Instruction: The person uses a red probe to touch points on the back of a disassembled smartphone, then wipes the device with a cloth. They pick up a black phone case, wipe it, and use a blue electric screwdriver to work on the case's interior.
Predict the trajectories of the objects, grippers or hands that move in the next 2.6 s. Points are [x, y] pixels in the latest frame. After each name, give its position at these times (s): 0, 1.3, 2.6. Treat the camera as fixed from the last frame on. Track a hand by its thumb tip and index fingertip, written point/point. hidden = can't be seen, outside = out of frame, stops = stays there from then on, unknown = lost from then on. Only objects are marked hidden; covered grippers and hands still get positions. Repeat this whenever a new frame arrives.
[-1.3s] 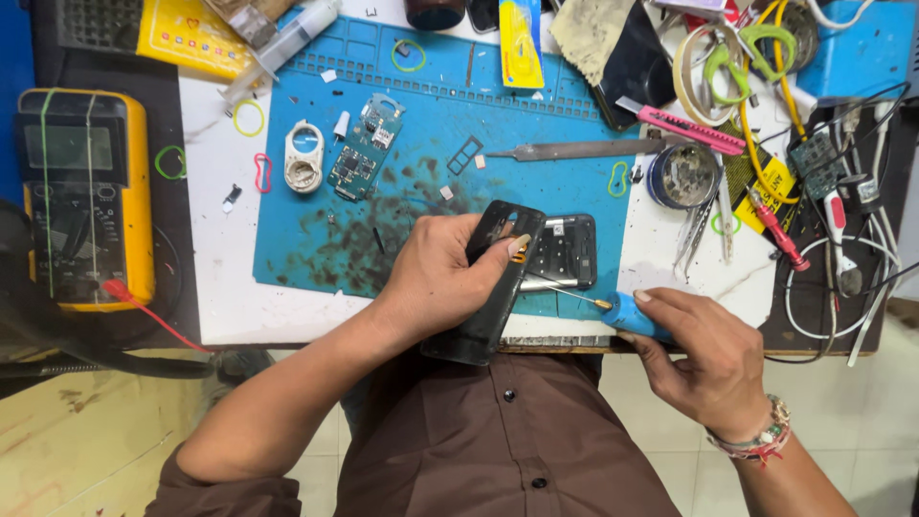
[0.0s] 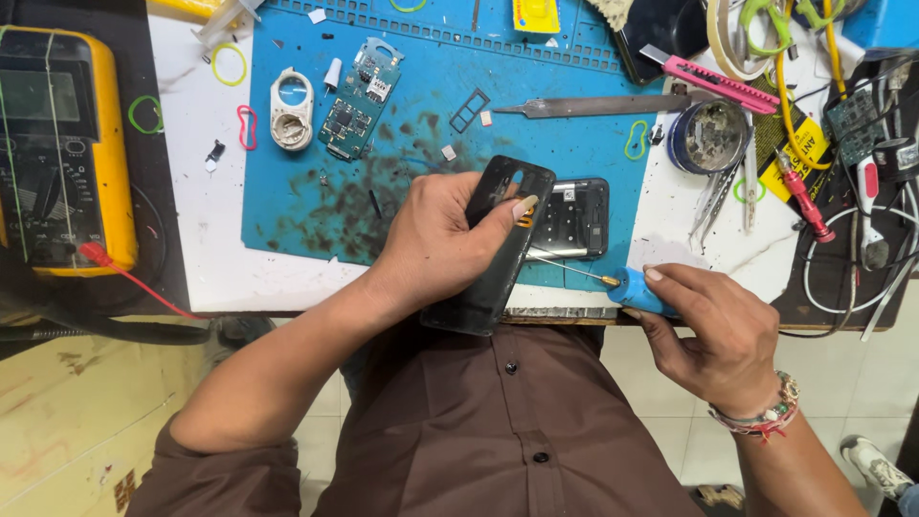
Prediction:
black phone back cover: [492, 247] [438, 169] [380, 159]
blue electric screwdriver: [639, 292] [586, 263] [563, 322]
left hand: [520, 203]/[510, 215] [407, 173]/[520, 124] [262, 192]/[429, 117]
right hand: [642, 303]/[652, 273] [580, 295]/[598, 240] [546, 336]/[576, 301]

